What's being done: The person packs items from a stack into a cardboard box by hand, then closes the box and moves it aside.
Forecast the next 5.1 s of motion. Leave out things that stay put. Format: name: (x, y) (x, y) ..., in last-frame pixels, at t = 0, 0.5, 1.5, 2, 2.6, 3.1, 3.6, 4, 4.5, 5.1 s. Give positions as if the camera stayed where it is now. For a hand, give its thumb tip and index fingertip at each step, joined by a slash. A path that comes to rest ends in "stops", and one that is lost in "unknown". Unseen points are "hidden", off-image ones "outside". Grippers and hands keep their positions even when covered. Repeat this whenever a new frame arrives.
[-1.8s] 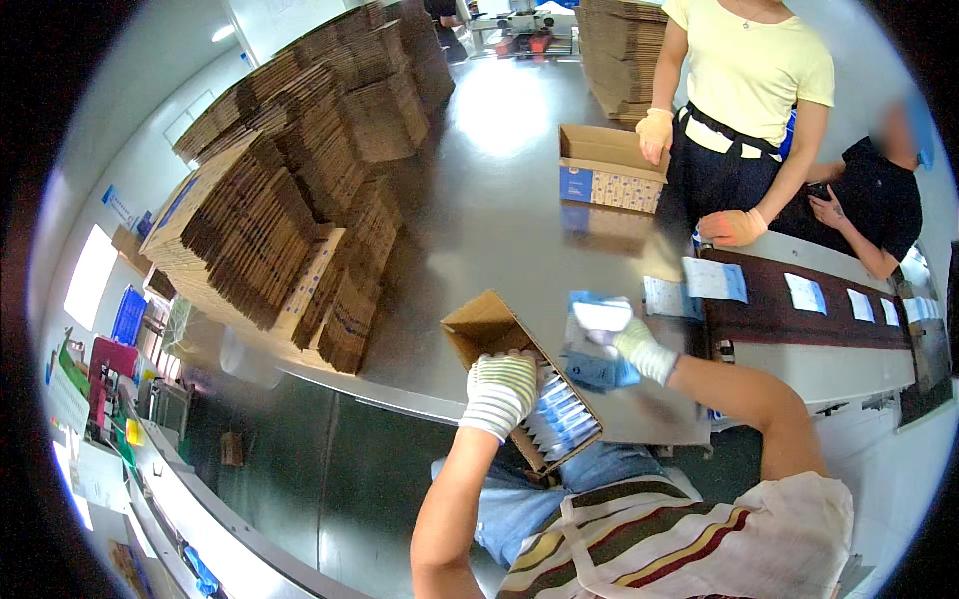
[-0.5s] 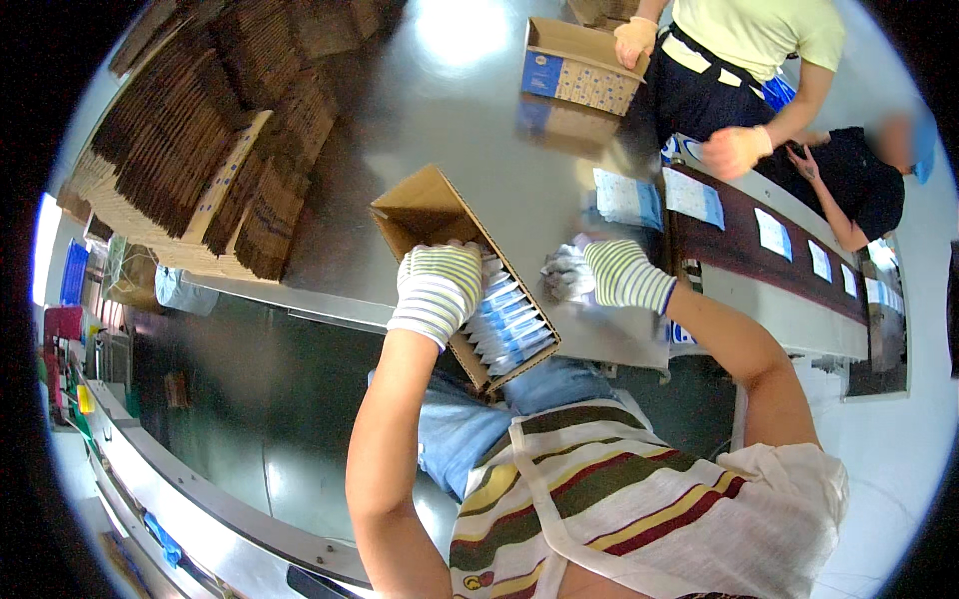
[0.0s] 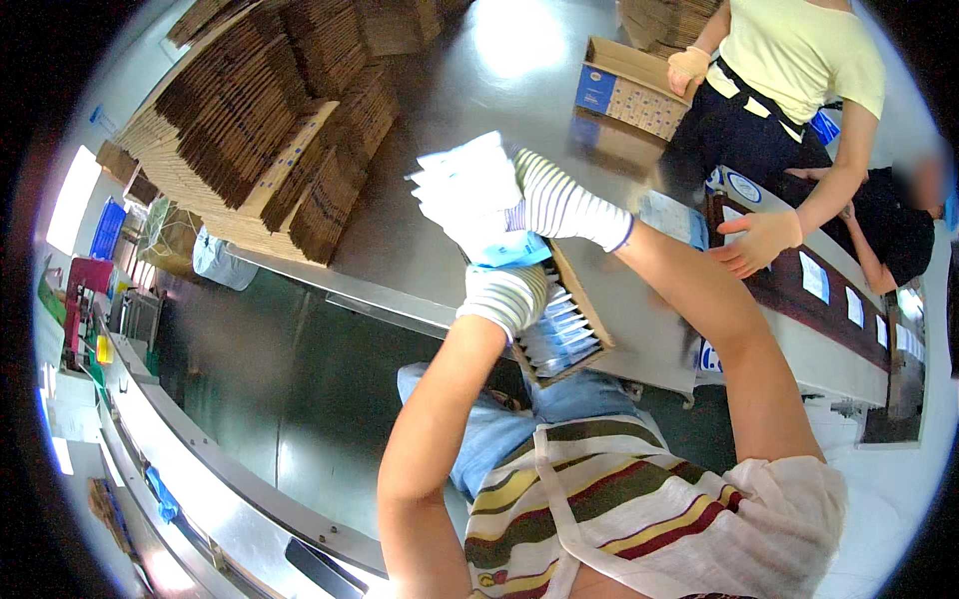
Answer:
brown cardboard box with blue label: (548, 307) (569, 321) (528, 263) outside stops
brown cardboard box with blue label: hidden hidden hidden hidden (178, 66) (206, 13) (484, 217) (515, 280) (496, 270) (492, 250)
bunch of white and blue packets: (477, 198) (508, 227) (522, 222) hidden hidden hidden hidden hidden hidden hidden
left hand: (548, 267)/(531, 251) (558, 296)/(547, 297) (472, 316)/(463, 288) (427, 351)/(415, 327) (183, 92)/(169, 78) (130, 134)/(134, 102) (360, 328)/(359, 318) (399, 281)/(378, 268) (407, 300)/(414, 226) (504, 259)/(463, 276)
right hand: (483, 227)/(474, 155) (544, 255)/(519, 192) (542, 367)/(515, 339) (500, 213)/(507, 163) (516, 242)/(524, 212) (514, 244)/(522, 218) (617, 170)/(606, 170) (616, 188)/(611, 185) (555, 258)/(561, 237) (537, 267)/(573, 254)

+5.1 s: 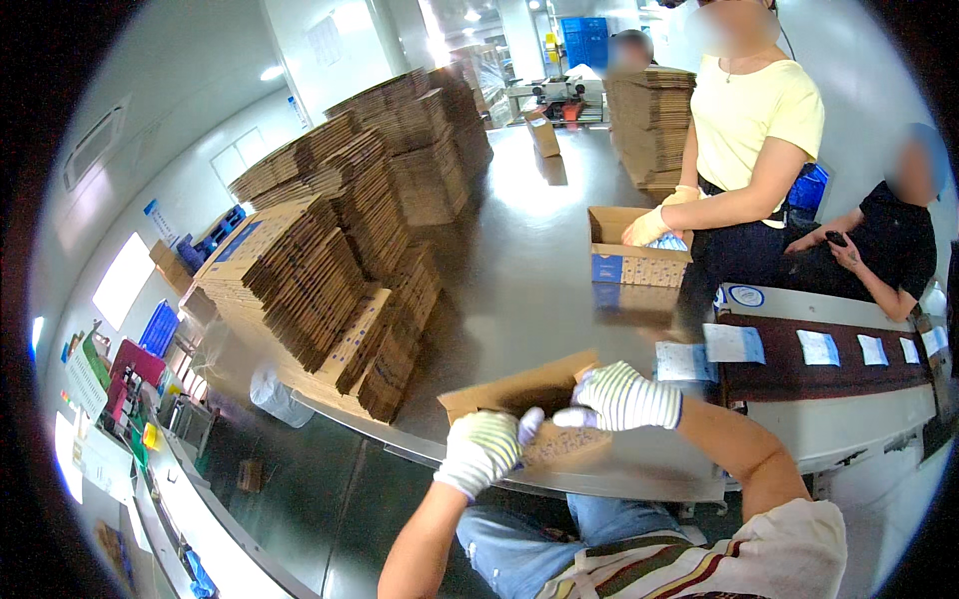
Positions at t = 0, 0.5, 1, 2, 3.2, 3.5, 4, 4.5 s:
brown cardboard box with blue label: (527, 412) (525, 409) (532, 374) (532, 405) (537, 394) (542, 392) (541, 393) (532, 395)
left hand: (537, 418)/(506, 433) (563, 443)/(541, 409) (553, 438)/(523, 404) (518, 481)/(495, 463) (563, 467)/(536, 466) stops
right hand: (564, 422)/(595, 405) (566, 395)/(564, 382) (555, 392)/(579, 330) (525, 414)/(528, 406) (544, 393)/(535, 399) (585, 390)/(587, 366) (803, 349)/(788, 327) (697, 360)/(691, 340)

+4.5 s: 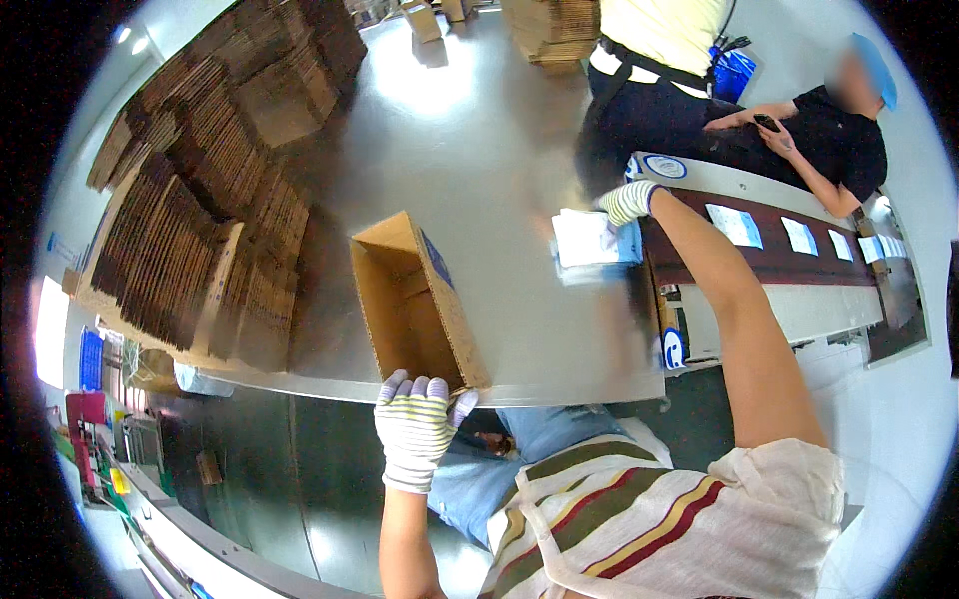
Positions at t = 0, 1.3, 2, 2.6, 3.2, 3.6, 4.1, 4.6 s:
brown cardboard box with blue label: (414, 310) (411, 295) (395, 323) (412, 311) (418, 310) (417, 315) (429, 324) (424, 323)
bunch of white and blue packets: (596, 240) (390, 334) (415, 384) hidden hidden hidden hidden hidden
bunch of white and blue packets: hidden (601, 238) (601, 238) (601, 238) (601, 238) (560, 315) (382, 269) (393, 290)
left hand: (474, 388)/(441, 396) (492, 385)/(481, 359) (427, 324)/(423, 321) (467, 356)/(454, 349) (477, 350)/(456, 349) (476, 350)/(459, 349) (473, 340)/(462, 341) (466, 333)/(454, 330)
right hand: (615, 239)/(606, 217) (448, 347)/(435, 276) (466, 422)/(442, 359) (487, 376)/(462, 296) (624, 212)/(607, 196) (585, 326)/(570, 274) (405, 290)/(383, 232) (434, 300)/(418, 252)

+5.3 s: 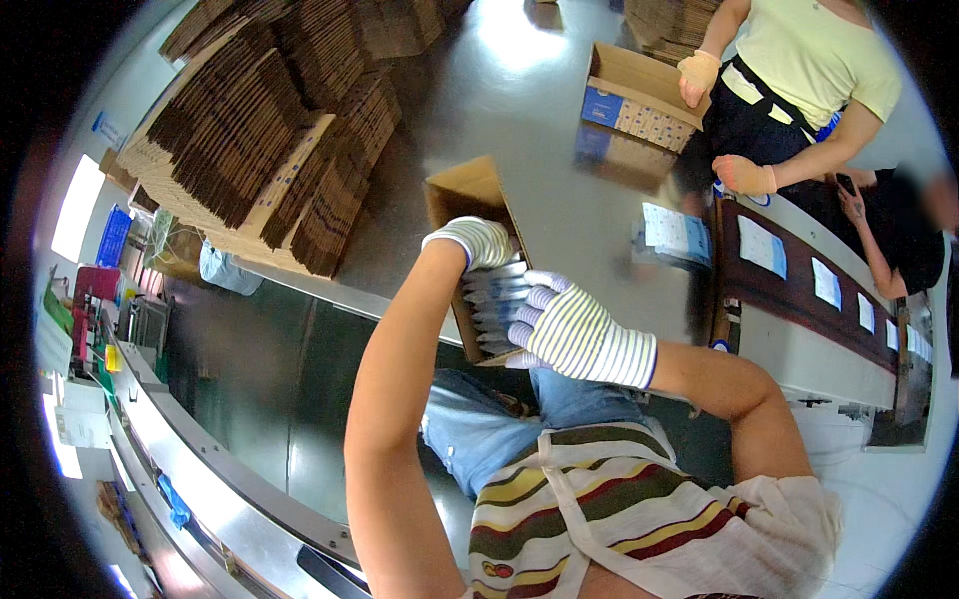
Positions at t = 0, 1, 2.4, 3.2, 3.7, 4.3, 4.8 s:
brown cardboard box with blue label: (482, 258) (493, 259) (494, 267) (497, 251) (530, 114) outside outside
bunch of white and blue packets: (674, 234) (677, 227) (532, 172) (490, 226) (541, 81) hidden hidden
left hand: (508, 250)/(497, 249) (534, 284)/(515, 256) (542, 283)/(518, 256) (549, 294)/(537, 271) (486, 288)/(496, 267) (451, 327)/(447, 307) (197, 108)/(172, 84)
right hand: (518, 352)/(521, 327) (693, 212)/(685, 206) (525, 228)/(512, 177) (530, 373)/(520, 338) (517, 155)/(521, 134) (533, 274)/(535, 239) (529, 272)/(535, 240)

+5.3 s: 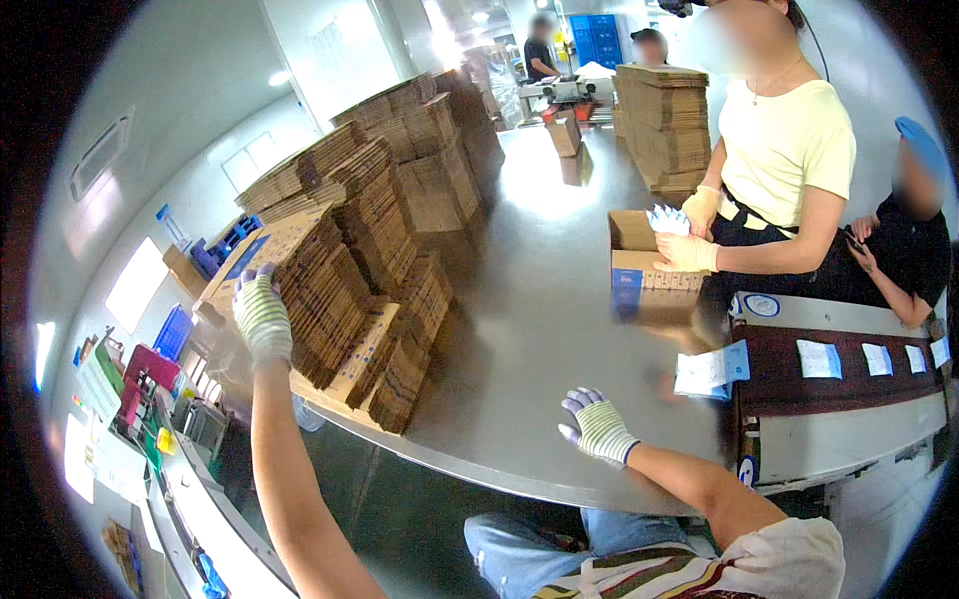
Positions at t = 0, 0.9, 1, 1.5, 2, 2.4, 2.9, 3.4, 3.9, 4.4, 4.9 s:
brown cardboard box with blue label: (262, 252) (540, 390) (555, 406) (554, 439) (551, 447) (551, 449) (546, 451) (541, 448) (531, 436) (527, 435) (525, 429)
left hand: (272, 285)/(268, 268) (448, 457)/(439, 445) (466, 468)/(459, 459) (472, 458)/(452, 444) (452, 464)/(446, 452) (449, 459)/(449, 456) (458, 462)/(449, 463) (465, 461)/(440, 453) (470, 457)/(454, 428) (485, 449)/(460, 438) (540, 432)/(522, 426)
right hand: (565, 427)/(569, 403) (647, 349)/(626, 358) (663, 345)/(646, 355) (647, 363)/(646, 361) (644, 373)/(643, 363) (635, 378)/(636, 359) (635, 376)/(641, 355) (608, 381)/(626, 354) (592, 414)/(609, 374) (583, 418)/(603, 408) (561, 410)/(561, 400)

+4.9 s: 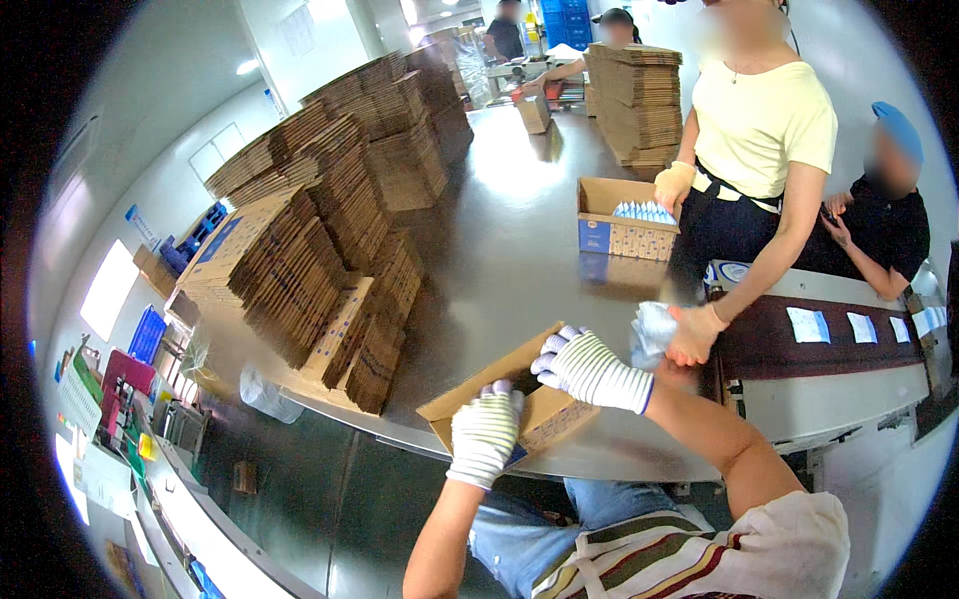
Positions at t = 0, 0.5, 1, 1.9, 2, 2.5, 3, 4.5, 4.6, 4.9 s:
brown cardboard box with blue label: (509, 398) (477, 363) (514, 410) (507, 390) (502, 387) (503, 386) (499, 388) (501, 374) (500, 376) (503, 399)
bunch of white and blue packets: hidden hidden (679, 337) (679, 337) (679, 337) (679, 337) (679, 337) (505, 393) (499, 397) (509, 428)
left hand: (524, 400)/(505, 396) (498, 410)/(466, 391) (514, 471)/(521, 464) (553, 467)/(540, 418) (552, 465)/(538, 415) (551, 462)/(539, 418) (552, 464)/(542, 417) (549, 454)/(554, 431) (548, 457)/(551, 434) (498, 364)/(499, 353)
right hand: (545, 378)/(543, 368) (570, 371)/(584, 319) (518, 441)/(511, 411) (531, 382)/(528, 356) (553, 389)/(554, 362) (587, 429)/(588, 410) (684, 304)/(686, 295) (518, 418)/(500, 383) (512, 419)/(494, 383) (541, 444)/(519, 390)

